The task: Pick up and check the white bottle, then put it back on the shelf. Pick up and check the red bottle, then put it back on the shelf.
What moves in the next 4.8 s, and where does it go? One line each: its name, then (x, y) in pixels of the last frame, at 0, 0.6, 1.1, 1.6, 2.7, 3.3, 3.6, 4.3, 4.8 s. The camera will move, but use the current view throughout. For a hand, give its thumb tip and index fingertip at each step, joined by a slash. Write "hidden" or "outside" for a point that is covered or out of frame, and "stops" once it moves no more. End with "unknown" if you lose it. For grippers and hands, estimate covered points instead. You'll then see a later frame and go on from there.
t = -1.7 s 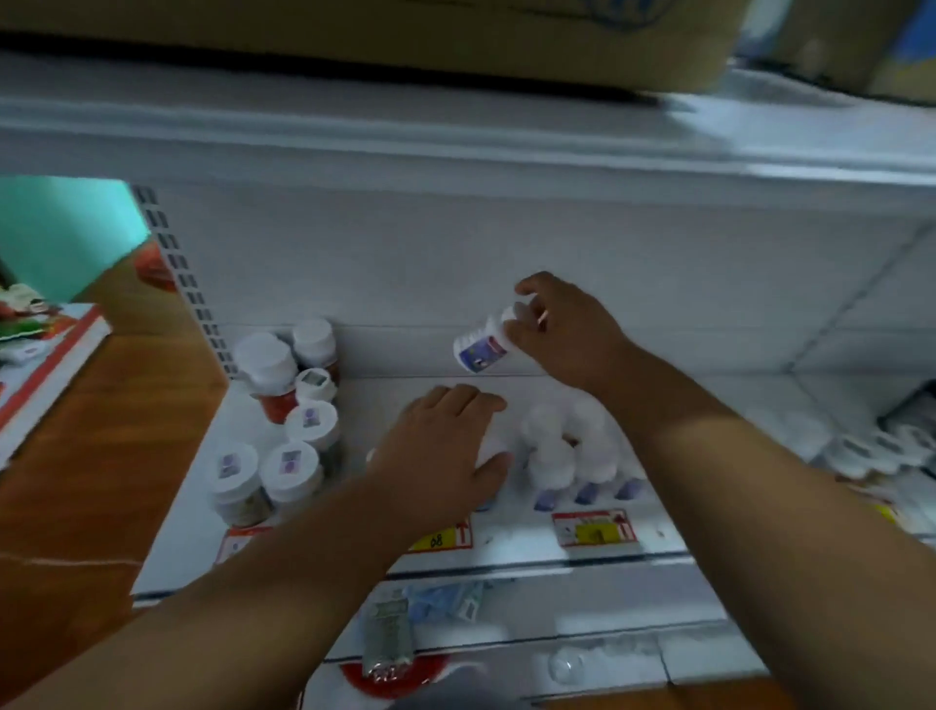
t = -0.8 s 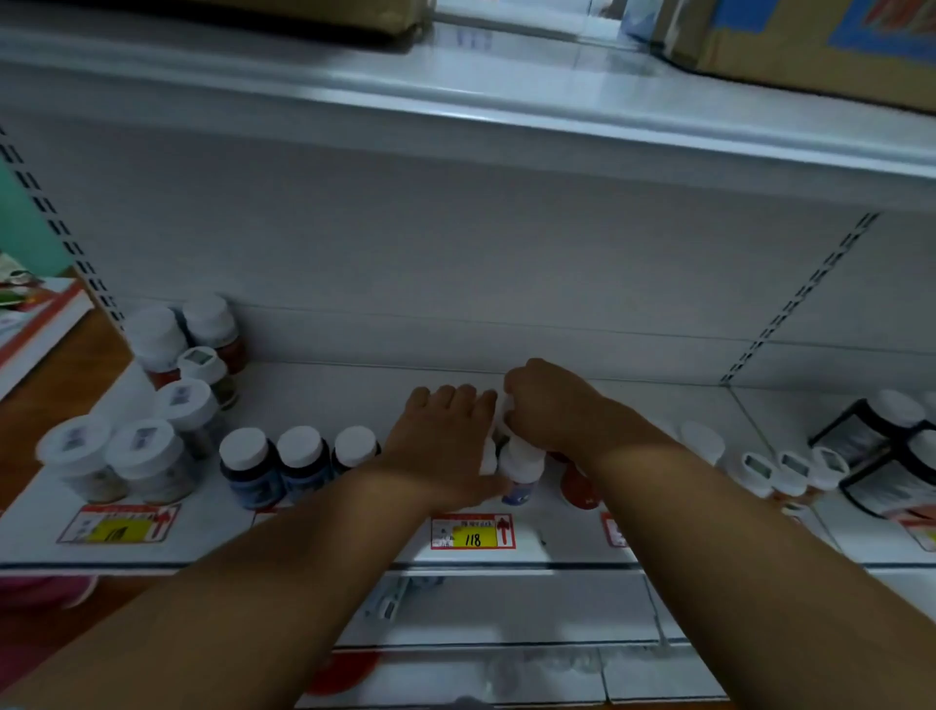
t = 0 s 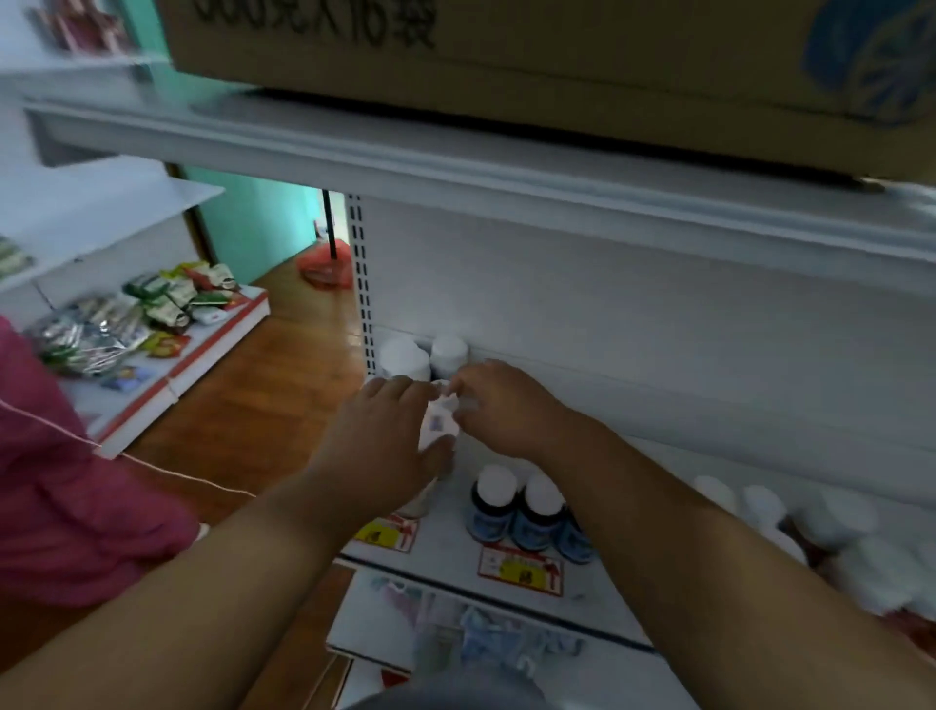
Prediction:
small white bottle with orange label: (444, 397) (450, 391) (469, 372) (674, 469) outside outside outside hidden hidden
left hand: (456, 433)/(440, 399) (405, 408)/(406, 377) (445, 398)/(452, 392) (681, 509)/(678, 476) outside outside outside (506, 605)/(487, 542) (360, 451)/(363, 415)
right hand: (454, 412)/(451, 393) (445, 367)/(462, 356) (468, 303)/(480, 340) (725, 425)/(727, 420) outside outside outside (500, 488)/(506, 483) (400, 373)/(403, 349)

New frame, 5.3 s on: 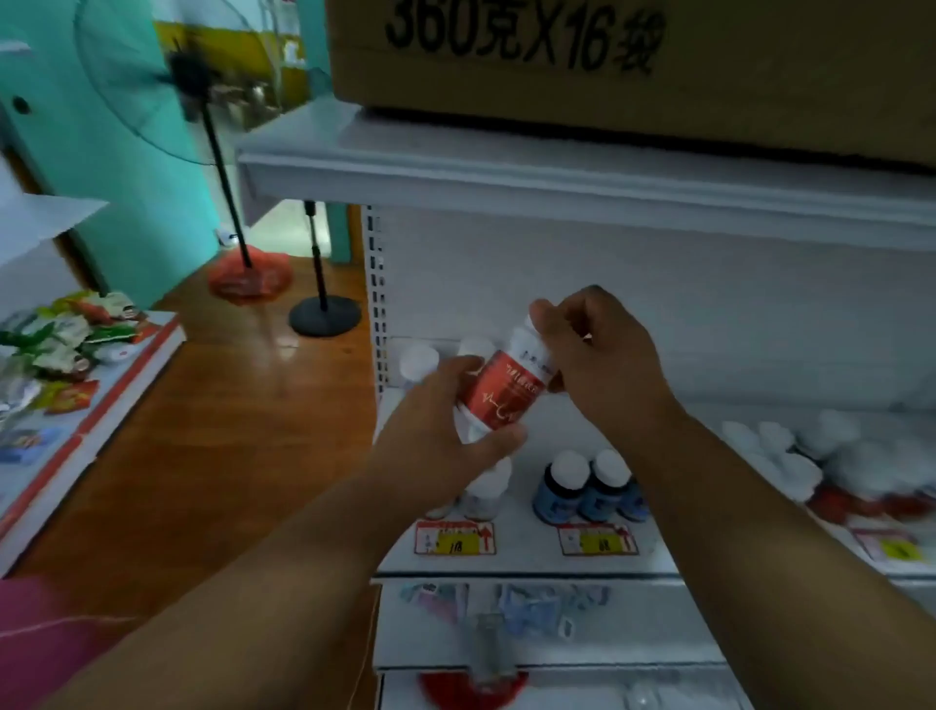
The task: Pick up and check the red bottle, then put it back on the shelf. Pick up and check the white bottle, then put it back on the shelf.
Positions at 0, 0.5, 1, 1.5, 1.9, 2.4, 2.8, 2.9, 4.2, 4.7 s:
red-label bottle with white cap: (506, 384) outside outside outside outside (929, 419) (901, 427) (908, 425) hidden hidden
red-label bottle with white cap: (475, 353) (475, 353) (475, 353) (475, 353) (475, 353) (475, 353) (475, 353) (475, 353) (470, 366) (643, 364)
left hand: (528, 432)/(495, 367) outside outside outside outside outside/(870, 401) outside/(875, 400) outside/(877, 397) (529, 408)/(512, 381) (669, 394)/(641, 357)
right hand: (534, 302)/(554, 326) outside outside outside outside (913, 416)/(927, 402) (884, 424)/(890, 423) (889, 420)/(891, 420) (484, 374)/(484, 348) (684, 298)/(691, 322)

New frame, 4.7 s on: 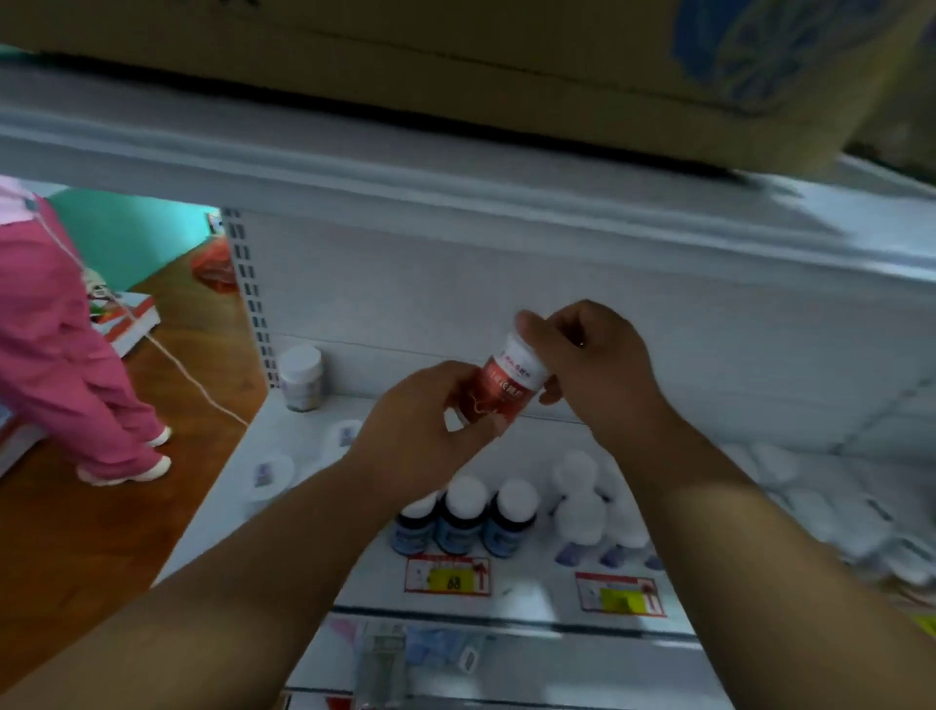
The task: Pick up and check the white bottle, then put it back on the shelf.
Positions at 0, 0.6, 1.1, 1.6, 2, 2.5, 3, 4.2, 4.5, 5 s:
red-label bottle with white cap: (505, 384) (869, 429) (828, 477) (814, 476) (805, 472) (795, 475) (817, 475) (828, 492) (879, 496) hidden
left hand: (506, 420)/(491, 375) (826, 499)/(794, 441) (876, 535)/(790, 438) (860, 535)/(792, 440) (857, 543)/(795, 444) (861, 557)/(789, 451) (871, 560)/(804, 448) (845, 568)/(807, 452) (894, 560)/(816, 445) (816, 522)/(749, 435)
right hand: (523, 312)/(545, 341) (904, 399)/(909, 372) (825, 482)/(821, 455) (815, 476)/(808, 457) (808, 472)/(795, 454) (805, 468)/(784, 455) (824, 453)/(805, 447) (836, 573)/(801, 452) (900, 494)/(870, 419) (830, 442)/(806, 406)

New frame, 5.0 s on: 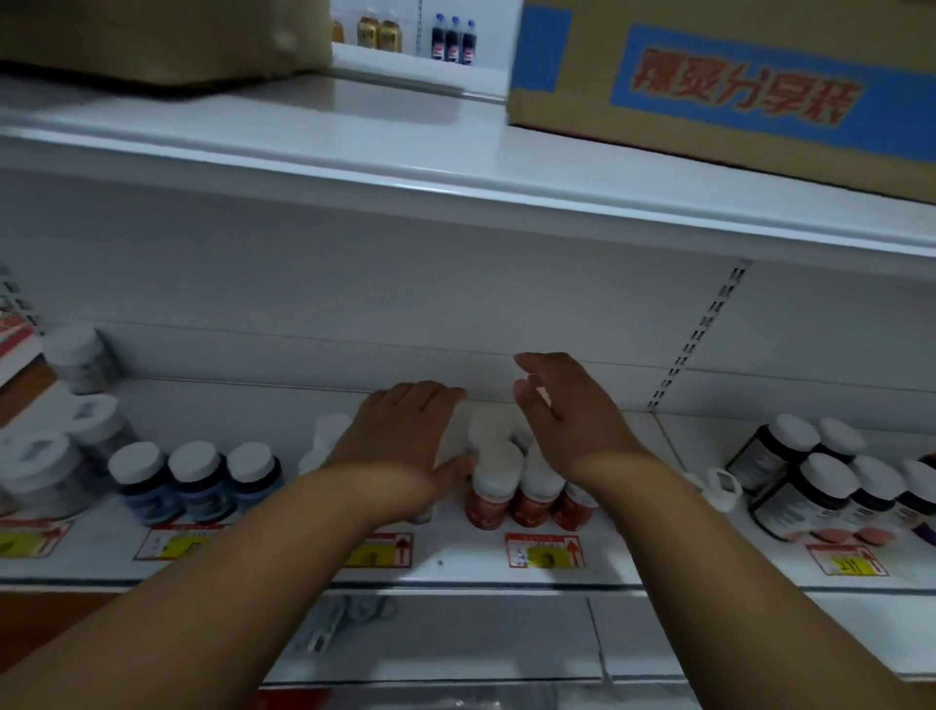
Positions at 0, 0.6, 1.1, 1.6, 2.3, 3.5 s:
white jar with pale label: (80, 359) (80, 359) (81, 364) (16, 363) (69, 381) (75, 417)
left hand: (478, 453)/(465, 382) outside/(12, 400) outside outside outside/(6, 364) outside/(17, 372)
right hand: (519, 380)/(516, 351) (6, 374)/(45, 345) (20, 356)/(50, 341) outside outside (66, 394)/(103, 381)

